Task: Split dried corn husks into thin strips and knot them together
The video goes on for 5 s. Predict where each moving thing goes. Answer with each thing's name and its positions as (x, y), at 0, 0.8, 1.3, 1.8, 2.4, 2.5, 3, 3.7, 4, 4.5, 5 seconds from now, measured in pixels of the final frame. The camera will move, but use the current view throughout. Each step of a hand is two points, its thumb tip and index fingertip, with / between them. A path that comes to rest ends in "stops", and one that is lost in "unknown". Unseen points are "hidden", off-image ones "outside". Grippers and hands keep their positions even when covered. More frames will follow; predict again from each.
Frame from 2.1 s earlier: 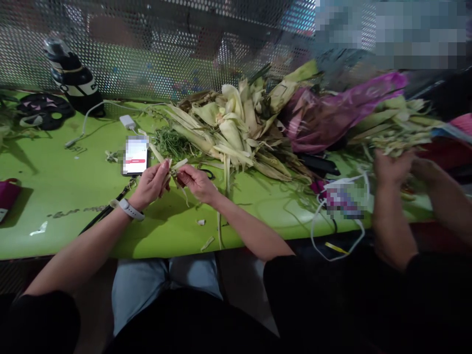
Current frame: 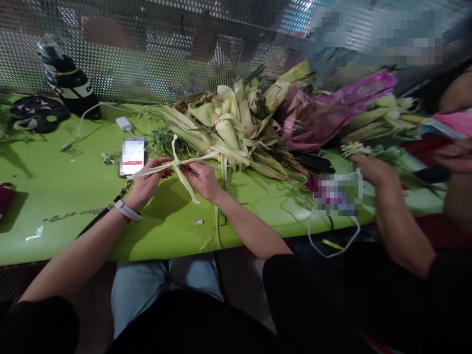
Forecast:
knotted corn husk strips: (177, 163) (164, 163) (169, 165) (173, 169) (174, 172) (177, 174) (182, 175) (185, 174) (184, 177) (179, 170) (176, 159)
left hand: (169, 169)/(172, 162) (165, 163)/(165, 155) (173, 170)/(171, 158) (173, 178)/(173, 151) (176, 178)/(175, 175) (179, 182)/(178, 178) (178, 180)/(180, 189) (184, 182)/(183, 193) (186, 186)/(184, 190) (179, 180)/(179, 179) (172, 169)/(167, 167)
right hand: (179, 170)/(176, 170) (175, 176)/(170, 175) (175, 176)/(174, 178) (172, 174)/(174, 179) (174, 177)/(170, 169) (177, 171)/(171, 172) (179, 166)/(172, 172) (180, 165)/(178, 173) (180, 165)/(178, 173) (187, 156)/(184, 160) (180, 168)/(181, 173)

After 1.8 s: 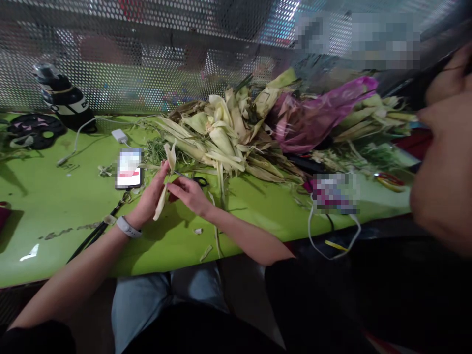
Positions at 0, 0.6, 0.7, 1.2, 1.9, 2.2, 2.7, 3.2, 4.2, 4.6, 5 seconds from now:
knotted corn husk strips: (169, 179) (171, 182) (174, 184) (179, 185) (181, 184) (181, 187) (176, 180) (172, 169) (165, 178) (167, 179) (168, 179)
left hand: (170, 188)/(168, 161) (173, 188)/(172, 184) (176, 192)/(175, 188) (175, 190)/(177, 199) (181, 193)/(180, 203) (182, 196)/(181, 200) (176, 190)/(176, 189) (168, 179)/(164, 177) (167, 181)/(166, 181) (169, 184)/(170, 184) (172, 184)/(172, 185)
right hand: (168, 185)/(171, 189) (171, 187)/(167, 179) (173, 182)/(168, 182) (175, 176)/(169, 182) (176, 176)/(175, 183) (175, 176)/(175, 183) (182, 167)/(180, 170) (176, 178)/(177, 182) (171, 183)/(173, 184) (173, 178)/(175, 179) (174, 178)/(175, 173)

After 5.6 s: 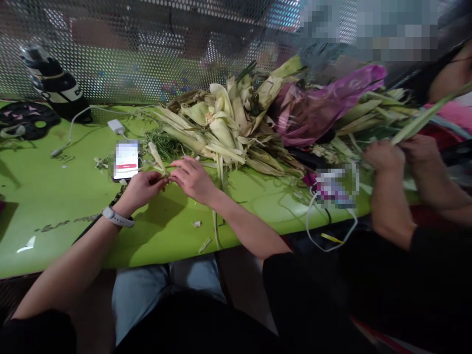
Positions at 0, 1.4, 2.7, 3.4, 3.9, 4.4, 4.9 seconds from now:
knotted corn husk strips: (164, 173) (158, 167) (166, 171) (169, 174) (171, 176) (173, 182) (177, 186)
left hand: (168, 181)/(163, 189) (159, 166)/(155, 162) (166, 173)/(160, 170) (174, 181)/(168, 172) (174, 185)/(165, 171) (177, 194)/(174, 181) (185, 192)/(187, 198)
right hand: (169, 177)/(171, 179) (170, 179)/(170, 170) (171, 179)/(170, 173) (173, 181)/(174, 169) (174, 172)/(178, 163) (168, 178)/(176, 179) (168, 174)/(175, 176)

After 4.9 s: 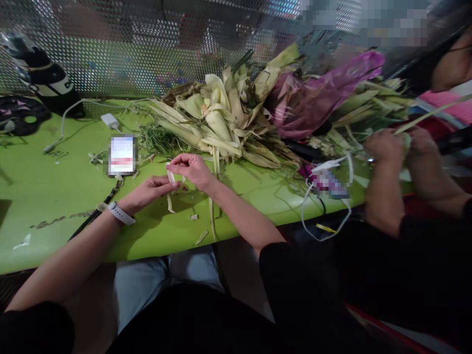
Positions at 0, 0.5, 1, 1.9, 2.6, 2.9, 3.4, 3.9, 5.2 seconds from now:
knotted corn husk strips: (172, 180) (164, 170) (164, 175) (161, 170) (158, 168) (151, 162) (154, 163) (160, 168) (168, 179)
left hand: (180, 186)/(182, 192) (169, 170)/(176, 175) (170, 172)/(166, 182) (167, 169)/(166, 175) (166, 171)/(166, 166) (158, 165)/(155, 161) (161, 166)/(162, 160) (166, 170)/(167, 173) (173, 173)/(176, 184)
right hand: (162, 168)/(170, 170) (168, 161)/(179, 172) (172, 156)/(183, 167) (171, 163)/(173, 168) (164, 181)/(172, 182) (165, 179)/(173, 186) (170, 176)/(176, 177) (166, 175)/(173, 181) (171, 160)/(176, 168)

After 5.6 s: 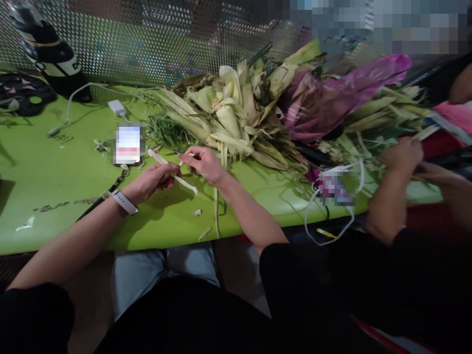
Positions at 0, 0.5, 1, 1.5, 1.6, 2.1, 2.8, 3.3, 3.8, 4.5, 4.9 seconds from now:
knotted corn husk strips: (176, 173) (181, 160) (183, 166) (186, 167) (186, 166) (184, 156) (176, 162) (173, 166) (176, 164) (178, 159) (180, 166)
left hand: (178, 166)/(180, 177) (174, 161)/(174, 159) (179, 169)/(172, 163) (179, 172)/(173, 165) (177, 171)/(173, 164) (170, 158)/(170, 154) (169, 163)/(178, 149) (179, 167)/(167, 176) (179, 172)/(169, 175) (176, 169)/(181, 154) (184, 182)/(177, 175)
right hand: (177, 155)/(183, 164) (196, 142)/(198, 154) (181, 164)/(182, 171) (179, 167)/(181, 174) (181, 167)/(181, 172) (196, 147)/(188, 156) (181, 170)/(178, 167) (174, 175)/(178, 174) (178, 170)/(177, 169) (183, 164)/(182, 162) (178, 153)/(190, 169)

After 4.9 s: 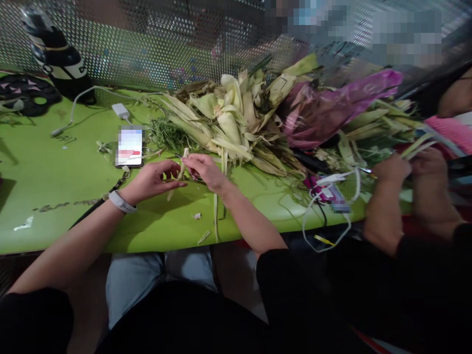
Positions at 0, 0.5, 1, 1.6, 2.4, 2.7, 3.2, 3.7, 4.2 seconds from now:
knotted corn husk strips: (182, 169) (182, 171) (182, 170) (183, 159) (192, 169) (193, 168) (176, 177) (178, 177) (183, 171)
left hand: (185, 186)/(178, 178) (184, 185)/(182, 171) (183, 182)/(179, 178) (176, 167)/(169, 155) (181, 176)/(173, 169) (181, 176)/(175, 169) (176, 164)/(171, 176) (172, 159)/(169, 171) (184, 177)/(185, 165)
right hand: (181, 157)/(191, 173) (178, 158)/(190, 175) (181, 154)/(190, 174) (194, 155)/(195, 159) (179, 167)/(185, 171) (183, 164)/(187, 169) (173, 173)/(175, 184) (174, 172)/(176, 182) (186, 153)/(185, 167)

